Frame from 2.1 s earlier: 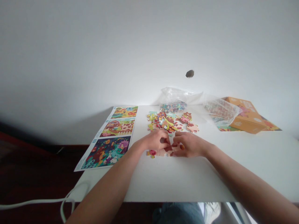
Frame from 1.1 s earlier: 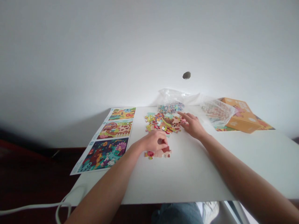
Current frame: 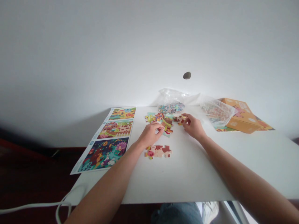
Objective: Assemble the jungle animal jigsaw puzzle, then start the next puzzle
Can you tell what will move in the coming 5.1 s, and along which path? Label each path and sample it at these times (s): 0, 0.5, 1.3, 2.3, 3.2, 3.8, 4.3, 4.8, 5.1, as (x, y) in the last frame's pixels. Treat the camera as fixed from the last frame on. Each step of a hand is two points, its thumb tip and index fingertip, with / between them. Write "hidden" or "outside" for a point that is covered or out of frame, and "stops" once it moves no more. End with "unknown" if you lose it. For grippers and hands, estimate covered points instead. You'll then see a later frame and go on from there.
pink and brown jigsaw piece with yellow-green edge: hidden (171, 133) (171, 129) (169, 131) (167, 135) (171, 132) (169, 136) (170, 136) (174, 144)
left hand: (163, 130)/(165, 130) (169, 131)/(169, 131) (169, 130)/(166, 127) (167, 127)/(168, 127) (169, 128)/(167, 124) (169, 130)/(168, 125) (170, 130)/(167, 123) (169, 129)/(169, 127) (166, 147)/(169, 138)
right hand: (184, 122)/(182, 116) (173, 127)/(172, 126) (175, 124)/(176, 130) (170, 137)/(169, 141) (171, 134)/(170, 131) (175, 138)/(170, 125) (173, 145)/(168, 129) (173, 135)/(173, 133) (177, 143)/(175, 137)

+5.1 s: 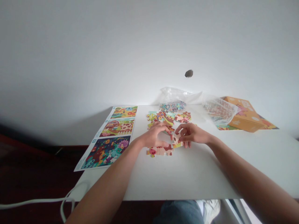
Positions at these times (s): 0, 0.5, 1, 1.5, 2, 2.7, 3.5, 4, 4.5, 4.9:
pink and brown jigsaw piece with yellow-green edge: (176, 142) (177, 148) (177, 150) (179, 147) (179, 147) (179, 145) (177, 145) stops
left hand: (168, 146)/(171, 136) (164, 148)/(167, 143) stops
right hand: (179, 141)/(176, 135) (178, 147)/(178, 142) (177, 147)/(179, 143) (180, 154)/(175, 144) (184, 150)/(171, 147) (177, 154)/(177, 142) (177, 151)/(176, 144) (173, 154)/(176, 147) (174, 154)/(176, 146) (174, 150)/(172, 145)

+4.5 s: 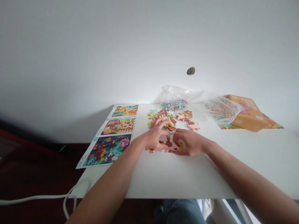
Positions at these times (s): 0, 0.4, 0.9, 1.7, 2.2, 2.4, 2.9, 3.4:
left hand: (168, 149)/(168, 142) (168, 148)/(168, 142) (161, 128)/(163, 127) (147, 146)/(151, 145) (155, 154)/(158, 146) (155, 153)/(159, 146) (156, 151)/(158, 145) (165, 171)/(170, 161)
right hand: (175, 153)/(177, 145) (174, 149)/(173, 144) (178, 144)/(174, 141) (171, 152)/(165, 146) (170, 151)/(165, 145) stops

